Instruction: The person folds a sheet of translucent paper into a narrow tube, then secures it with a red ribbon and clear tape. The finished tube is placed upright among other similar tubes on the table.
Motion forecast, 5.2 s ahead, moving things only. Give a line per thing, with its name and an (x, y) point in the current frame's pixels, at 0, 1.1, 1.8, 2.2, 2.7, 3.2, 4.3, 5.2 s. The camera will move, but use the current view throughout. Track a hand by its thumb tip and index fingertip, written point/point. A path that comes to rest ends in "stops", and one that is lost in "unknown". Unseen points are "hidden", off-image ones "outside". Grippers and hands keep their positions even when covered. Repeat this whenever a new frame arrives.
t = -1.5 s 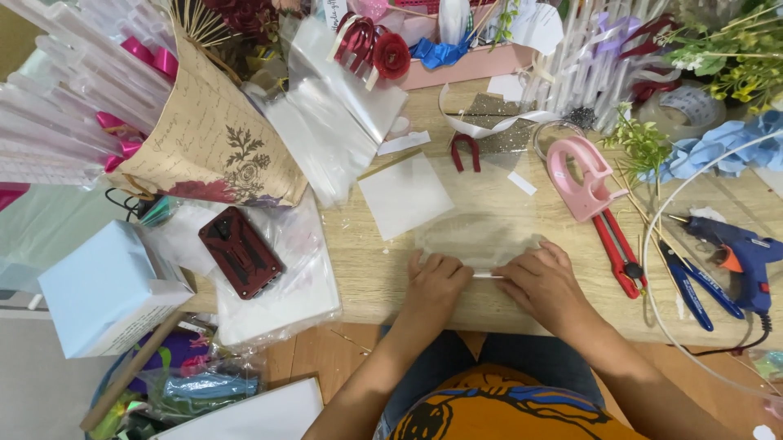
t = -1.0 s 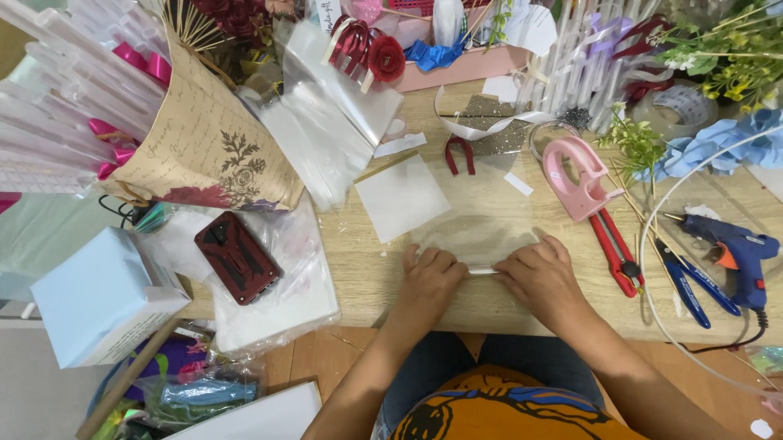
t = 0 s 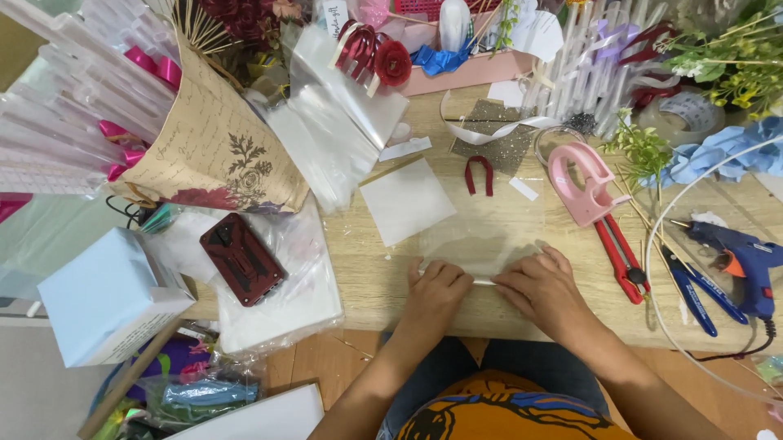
translucent sheet rolled into a tube: (482, 254) (485, 243) (484, 236) (483, 232) (482, 224) (482, 222) (480, 249) (481, 232)
dark red ribbon loop: (478, 172) (479, 173) (479, 173) (479, 173) (479, 173) (479, 173) (473, 213) (473, 210)
left hand: (467, 287)/(468, 286) (480, 275)/(479, 259) (481, 267)/(478, 247) (479, 253)/(477, 233) (478, 245)/(477, 223) (468, 236)/(474, 220) (462, 253)/(467, 248) (463, 237)/(463, 225)
right hand: (499, 288)/(499, 280) (500, 269)/(497, 260) (506, 263)/(494, 251) (503, 257)/(491, 243) (500, 244)/(491, 227) (502, 229)/(493, 222) (501, 256)/(501, 246) (497, 239)/(496, 230)

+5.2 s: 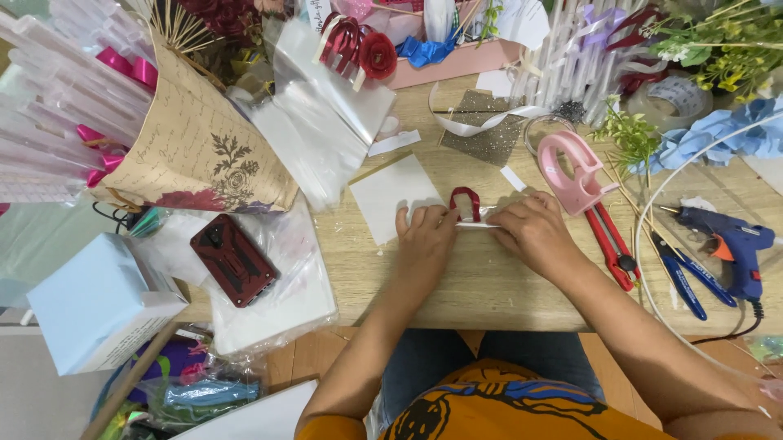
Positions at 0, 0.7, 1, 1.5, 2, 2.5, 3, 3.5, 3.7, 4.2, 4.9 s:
translucent sheet rolled into a tube: (473, 224) (458, 231) (454, 214) (483, 209) (478, 205) (476, 209) (424, 207) (446, 206) (458, 209) (471, 217) (481, 223)
dark red ribbon loop: (465, 202) (465, 208) (483, 207) (504, 218) (498, 213) (496, 220) (432, 194) (463, 179) (471, 185) (473, 194) (472, 197)
left hand: (456, 229)/(456, 218) (464, 231)/(463, 219) (470, 221)/(470, 217) (487, 222)/(489, 216) (481, 222)/(484, 210) (480, 223)/(485, 216) (418, 207)/(431, 201) (410, 214)/(367, 196) (407, 208)/(396, 189) (416, 213)/(407, 211) (419, 223)/(407, 207)
right hand: (490, 230)/(489, 221) (474, 247)/(473, 238) (511, 217)/(510, 208) (496, 215)/(491, 180) (476, 222)/(471, 187) (467, 224)/(469, 186) (497, 233)/(490, 191) (510, 218)/(505, 203) (525, 219)/(522, 204) (535, 211)/(527, 200) (545, 209)/(537, 200)

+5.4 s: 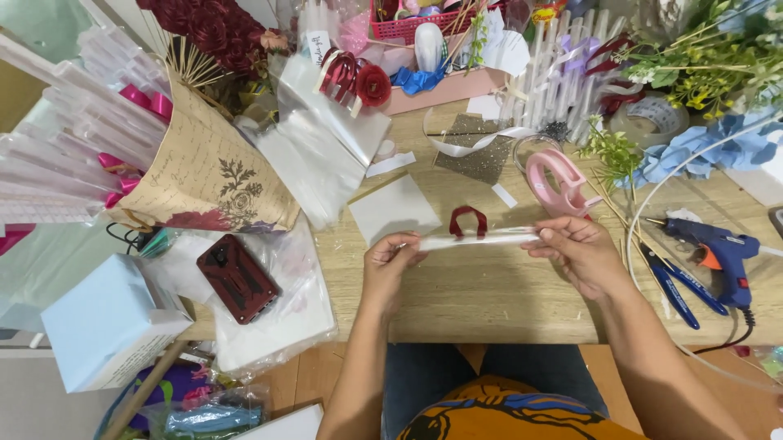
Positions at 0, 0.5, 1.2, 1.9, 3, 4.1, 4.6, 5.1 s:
translucent sheet rolled into a tube: (477, 240) (478, 238) (475, 240) (457, 264) (484, 234) (524, 220) (526, 229) (525, 231)
dark red ribbon loop: (467, 221) (469, 215) (469, 218) (457, 236) (496, 282) (543, 234) stops
left hand: (417, 244)/(417, 238) (418, 243)/(419, 236) (412, 241)/(417, 238) (467, 250)/(472, 235) (502, 242)/(490, 236) (551, 190)/(544, 208) (544, 193)/(547, 207) (544, 191)/(544, 208)
right hand: (545, 237)/(538, 227) (544, 232)/(536, 216) (539, 237)/(537, 230) (532, 246)/(531, 239) (499, 217)/(502, 211) (585, 190)/(584, 192) (587, 191)/(589, 194) (593, 192)/(593, 201)

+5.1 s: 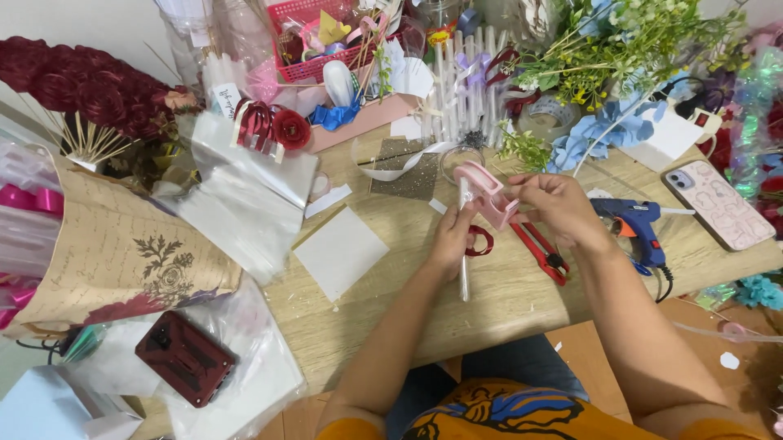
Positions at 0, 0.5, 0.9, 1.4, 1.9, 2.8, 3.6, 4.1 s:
translucent sheet rolled into a tube: (465, 240) (465, 239) (464, 240) (464, 239) (463, 239) (432, 256) (426, 266) (426, 265)
dark red ribbon loop: (480, 241) (482, 240) (480, 241) (480, 240) (479, 240) (450, 297) (453, 303) (457, 298)
left hand: (473, 199)/(477, 214) (472, 200)/(479, 212) (470, 203)/(477, 212) (470, 199)/(476, 216) (471, 202)/(476, 215) (439, 245)/(442, 259) (444, 265)/(434, 269) (445, 261)/(434, 264)
right hand: (513, 192)/(515, 200) (517, 206)/(521, 214) (510, 210)/(514, 214) (520, 210)/(525, 210) (518, 211)/(524, 209) (481, 253)/(477, 248) (437, 249)/(444, 205) (438, 241)/(451, 201)

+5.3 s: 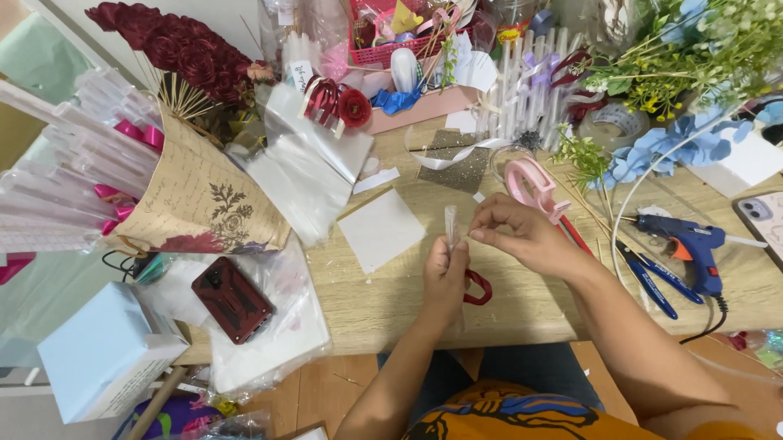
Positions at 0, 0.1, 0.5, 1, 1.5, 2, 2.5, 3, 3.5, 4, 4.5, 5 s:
translucent sheet rolled into a tube: (453, 251) (452, 250) (454, 250) (460, 272) (465, 284) (455, 271) (407, 233) (415, 237) (430, 228) (440, 230) (447, 218) (435, 231)
dark red ribbon loop: (477, 287) (476, 288) (477, 286) (465, 301) (458, 307) (454, 282) (411, 230) (423, 223) (443, 212) (449, 213) (457, 204) (443, 212)
left hand: (461, 242)/(467, 251) (461, 243)/(466, 254) (462, 245)/(466, 254) (463, 245)/(470, 266) (468, 255)/(473, 270) (448, 238)/(455, 247) (376, 224)/(388, 230) (375, 233)/(390, 235) (465, 237)/(436, 221) (428, 227)/(426, 229) (390, 250)/(394, 251) (452, 228)/(454, 224)
right hand: (474, 235)/(471, 235) (472, 235)/(469, 235) (467, 233)/(469, 234) (468, 238)/(469, 237) (471, 243)/(471, 232) (480, 230)/(465, 218) (460, 262)/(458, 243) (488, 231)/(480, 226) (502, 226)/(499, 223) (506, 226)/(502, 225) (516, 218)/(512, 217) (506, 234)/(501, 232)

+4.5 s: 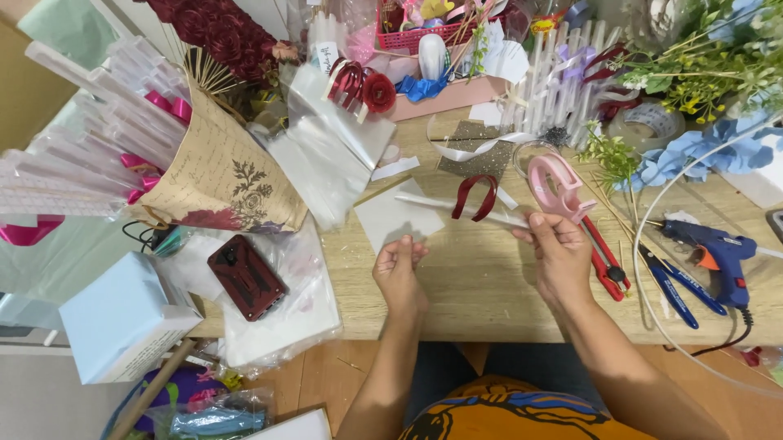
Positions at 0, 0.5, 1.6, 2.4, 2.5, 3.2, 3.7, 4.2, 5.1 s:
translucent sheet rolled into a tube: (465, 210) (452, 222) (437, 229) (426, 238) (422, 237) (415, 240) (423, 242) (427, 243) (449, 244)
dark red ribbon loop: (476, 197) (461, 204) (444, 213) (434, 225) (428, 223) (421, 223) (435, 226) (436, 228) (459, 240)
left hand: (404, 239)/(408, 241) (469, 221)/(472, 217) (477, 235)/(471, 236) (466, 244)/(459, 247) (463, 240)/(455, 242) (457, 239)/(454, 236) (470, 243)/(466, 239) (457, 239)/(453, 238) (481, 248)/(479, 240)
right hand: (536, 214)/(531, 213) (524, 230)/(519, 228) (494, 232)/(493, 231) (532, 193)/(525, 199) (552, 190)/(534, 213) (502, 240)/(505, 231) (488, 247)/(488, 234) (497, 244)/(494, 237) (515, 250)/(523, 233)

